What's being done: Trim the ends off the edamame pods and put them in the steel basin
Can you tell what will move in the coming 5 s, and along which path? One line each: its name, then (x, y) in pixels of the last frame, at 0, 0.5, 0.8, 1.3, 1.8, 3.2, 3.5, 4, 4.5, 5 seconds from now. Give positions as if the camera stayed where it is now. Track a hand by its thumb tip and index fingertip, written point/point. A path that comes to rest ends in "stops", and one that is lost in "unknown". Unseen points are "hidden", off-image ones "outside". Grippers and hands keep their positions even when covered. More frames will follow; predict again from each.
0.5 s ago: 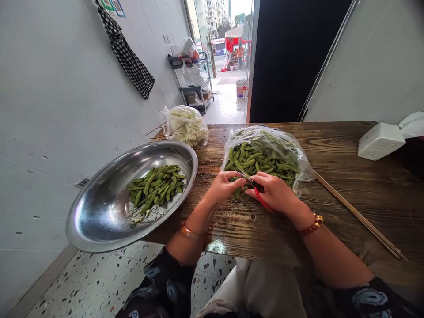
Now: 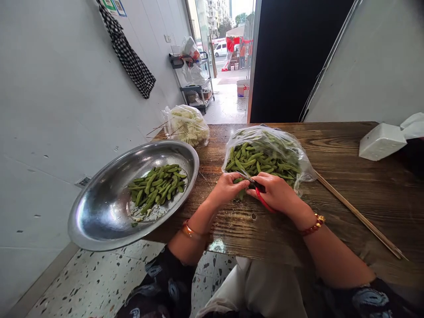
red-handled scissors: (255, 185) (258, 179) (257, 180) (259, 181) (256, 180) (264, 176) (259, 181) stops
handful of green edamame pods: (238, 180) (226, 170) (223, 171) (234, 177) (226, 171) (232, 172) (233, 173) (238, 178) (229, 173) (232, 174)
left hand: (252, 182)/(252, 184) (237, 168)/(232, 168) (235, 168)/(229, 168) (248, 175)/(243, 177) (240, 169)/(234, 172) (246, 171)/(241, 172) (246, 171)/(245, 174) (254, 179)/(250, 182) (244, 171)/(239, 173) (246, 173)/(239, 175)
right hand: (248, 191)/(253, 189) (249, 186)/(251, 177) (248, 188)/(250, 179) (248, 184)/(251, 179) (248, 185)/(249, 181) (254, 178)/(255, 173) (250, 187)/(251, 177) (247, 191)/(251, 185) (249, 186)/(250, 178) (247, 189)/(250, 178)

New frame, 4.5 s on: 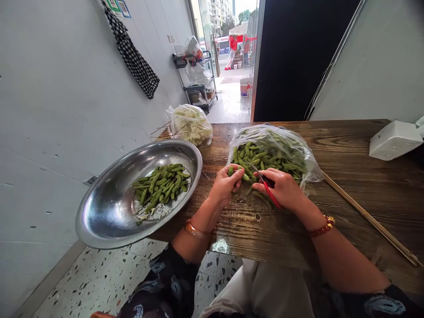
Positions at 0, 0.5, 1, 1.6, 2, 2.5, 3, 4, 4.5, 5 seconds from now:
red-handled scissors: (264, 181) (261, 182) (260, 181) (272, 176) (271, 175) (266, 177) (263, 182) (263, 181) (264, 181) (270, 179)
handful of green edamame pods: (233, 172) (235, 174) (232, 173) (244, 181) (242, 181) (234, 171) (241, 177) (233, 173) (237, 176) (228, 175)
left hand: (247, 171)/(243, 172) (250, 173)/(243, 174) (248, 171)/(240, 173) (254, 183)/(249, 184) (246, 185)/(246, 186) (248, 172)/(243, 173) (256, 179)/(253, 178) (246, 170)/(241, 170) (251, 173)/(246, 175) (234, 163)/(231, 167)
right hand: (253, 186)/(254, 178) (251, 189)/(253, 177) (251, 186)/(253, 180) (259, 176)/(260, 170) (258, 177)/(259, 171) (254, 185)/(255, 176) (253, 187)/(254, 180) (252, 189)/(254, 179) (251, 188)/(255, 179) (256, 181)/(258, 174)

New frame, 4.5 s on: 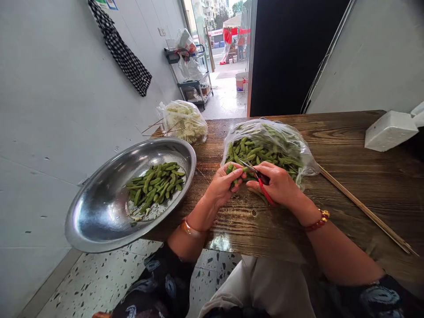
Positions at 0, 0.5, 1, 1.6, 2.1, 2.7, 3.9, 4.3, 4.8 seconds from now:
handful of green edamame pods: (231, 173) (222, 172) (229, 171) (230, 170) (233, 172) (233, 174) (227, 170) (228, 173) (232, 173)
left hand: (245, 170)/(241, 171) (228, 160)/(225, 164) (237, 173)/(235, 172) (244, 169)/(242, 170) (249, 175)/(248, 174) (249, 176)/(247, 179) (242, 168)/(237, 169) (243, 169)/(239, 168) (247, 172)/(242, 174)
right hand: (247, 185)/(250, 175) (251, 178)/(253, 170) (251, 179)/(253, 170) (248, 185)/(250, 177) (246, 192)/(250, 182) (248, 190)/(253, 188) (249, 183)/(249, 175) (248, 186)/(249, 176) (246, 186)/(252, 184)

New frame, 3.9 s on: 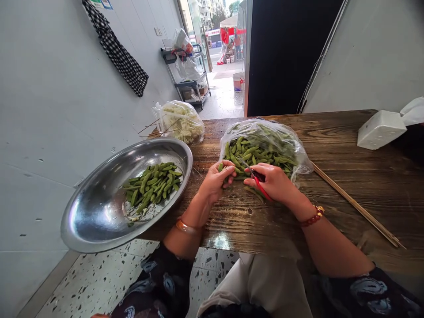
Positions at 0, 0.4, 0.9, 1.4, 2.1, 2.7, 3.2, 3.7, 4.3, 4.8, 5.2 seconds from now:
handful of green edamame pods: (223, 170) (224, 172) (227, 173) (217, 171) (221, 167) (231, 174) (230, 174) (225, 171) (223, 170) (224, 170) (217, 171)
left hand: (237, 167)/(233, 168) (238, 168)/(235, 167) (242, 171)/(238, 174) (223, 160)/(220, 164) (230, 169)/(229, 170) (246, 174)/(242, 179) (246, 175)/(244, 180) (240, 171)/(235, 175) (238, 167)/(232, 169) (238, 167)/(233, 169) (223, 160)/(219, 165)
right hand: (244, 182)/(245, 174) (244, 185)/(244, 175) (242, 185)/(247, 182) (245, 179)/(247, 172) (246, 179)/(247, 171) (244, 183)/(245, 174) (244, 185)/(249, 184) (246, 186)/(247, 182) (244, 183)/(246, 172) (243, 183)/(245, 176) (245, 179)/(248, 171)

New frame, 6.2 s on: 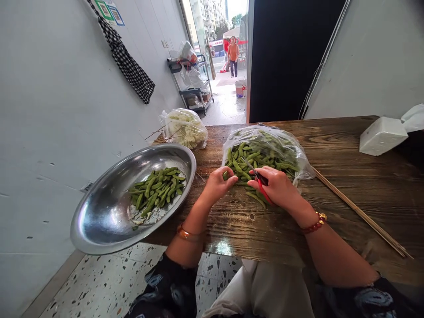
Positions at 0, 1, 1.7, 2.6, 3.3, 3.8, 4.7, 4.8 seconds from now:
left hand: (238, 178)/(233, 180) (238, 175)/(231, 173) (243, 177)/(236, 172) (247, 181)/(245, 180) (237, 173)/(235, 171) (243, 177)/(239, 178) (241, 174)/(238, 176) (239, 173)/(238, 174)
right hand: (248, 183)/(250, 176) (246, 193)/(245, 186) (245, 193)/(248, 186) (245, 192)/(250, 189) (247, 185)/(247, 176) (243, 191)/(244, 182) (245, 187)/(247, 184) (248, 182)/(249, 177)

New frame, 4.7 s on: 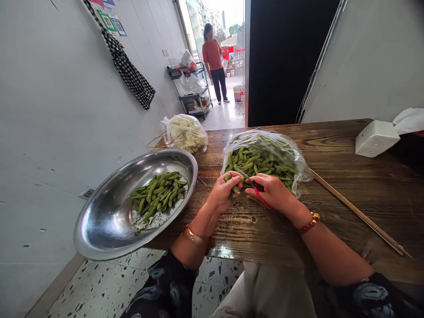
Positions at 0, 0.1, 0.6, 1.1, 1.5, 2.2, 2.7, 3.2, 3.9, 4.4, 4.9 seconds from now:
red-handled scissors: (254, 185) (260, 182) (271, 170) (270, 170) (269, 172) (267, 177) (258, 183) (254, 184) (254, 184) (262, 178) (260, 178)
handful of green edamame pods: (231, 182) (231, 185) (210, 179) (183, 180) hidden hidden hidden hidden hidden hidden hidden
green edamame pod: hidden hidden hidden hidden (228, 181) (237, 178) (242, 177) (241, 179) (242, 179) (244, 177) (240, 170)
left hand: (242, 177)/(240, 178) (241, 176)/(240, 177) (229, 173)/(221, 171) (196, 180)/(194, 171) (230, 186)/(227, 186) (244, 178)/(245, 176) (243, 176)/(242, 177) (249, 182)/(248, 180) (250, 182)/(249, 181) (246, 177)/(245, 176) (239, 172)/(237, 172)
right hand: (246, 190)/(249, 187) (249, 184)/(250, 180) (262, 170)/(262, 167) (261, 171)/(261, 167) (260, 172)/(260, 168) (255, 179)/(257, 170) (248, 189)/(249, 176) (246, 193)/(246, 181) (248, 189)/(249, 184) (250, 182)/(252, 173) (252, 183)/(251, 170)

